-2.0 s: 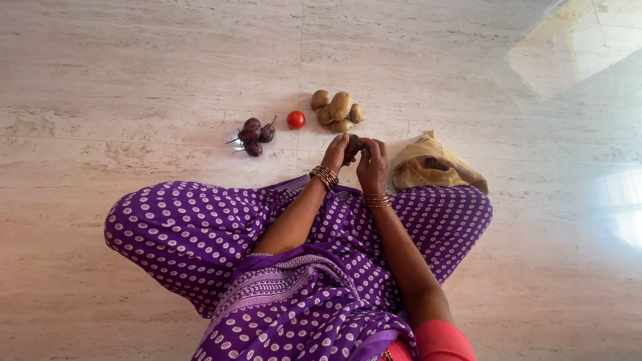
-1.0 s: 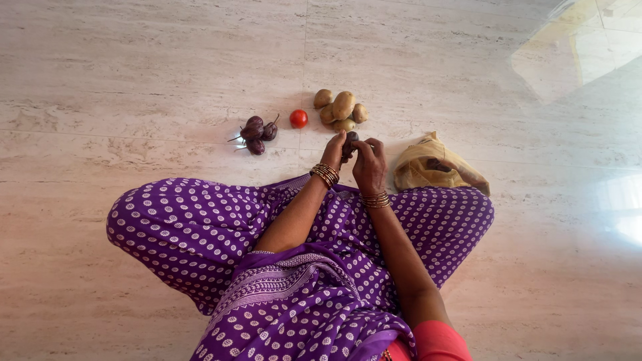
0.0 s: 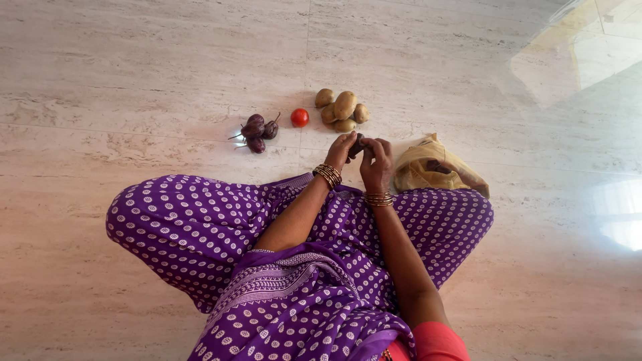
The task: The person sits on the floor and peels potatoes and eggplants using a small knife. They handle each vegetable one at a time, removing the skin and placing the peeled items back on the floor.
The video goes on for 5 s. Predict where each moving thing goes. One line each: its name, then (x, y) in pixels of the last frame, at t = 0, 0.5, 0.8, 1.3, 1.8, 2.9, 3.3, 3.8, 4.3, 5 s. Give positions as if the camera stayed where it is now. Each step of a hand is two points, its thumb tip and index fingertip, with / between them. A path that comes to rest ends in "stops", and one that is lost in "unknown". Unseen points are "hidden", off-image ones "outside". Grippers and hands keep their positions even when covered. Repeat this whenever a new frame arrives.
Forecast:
left hand: (354, 131)/(358, 141) (342, 128)/(351, 138) (339, 125)/(348, 134) (338, 127)/(347, 135) (347, 130)/(353, 137) (344, 129)/(353, 138) (341, 128)/(352, 137) (343, 129)/(356, 136) (344, 132)/(356, 138) (342, 128)/(347, 140)
right hand: (366, 145)/(365, 140) (358, 147)/(357, 141) (353, 153)/(352, 147) (351, 154)/(348, 148) (360, 149)/(359, 142) (360, 150)/(356, 142) (360, 150)/(356, 142) (364, 148)/(359, 142) (364, 146)/(361, 142) (356, 150)/(353, 143)

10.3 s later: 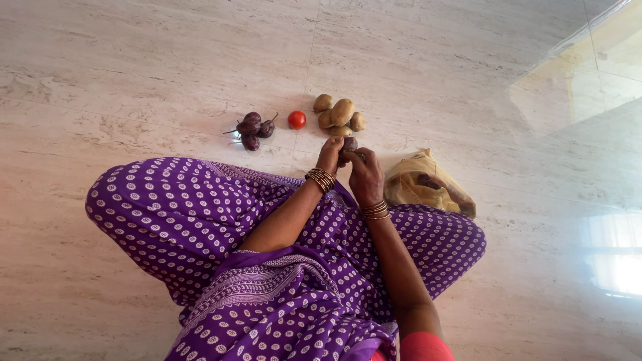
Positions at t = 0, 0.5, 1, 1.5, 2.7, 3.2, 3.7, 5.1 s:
right hand: (356, 162)/(348, 153) (360, 156)/(355, 149) (366, 152)/(362, 146) (362, 155)/(359, 148) (357, 160)/(353, 151) (362, 155)/(358, 147) (366, 152)/(363, 145) (351, 163)/(344, 154)

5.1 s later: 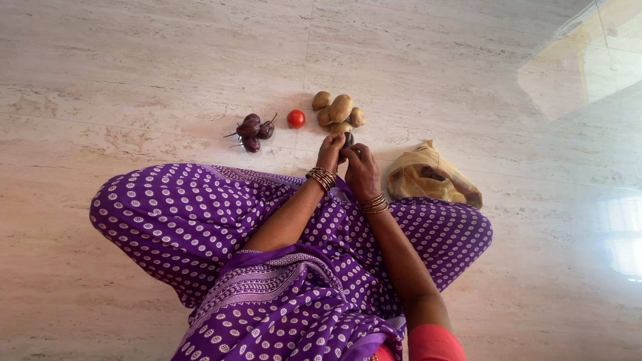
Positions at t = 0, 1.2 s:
right hand: (352, 158)/(345, 149) (365, 146)/(362, 141)

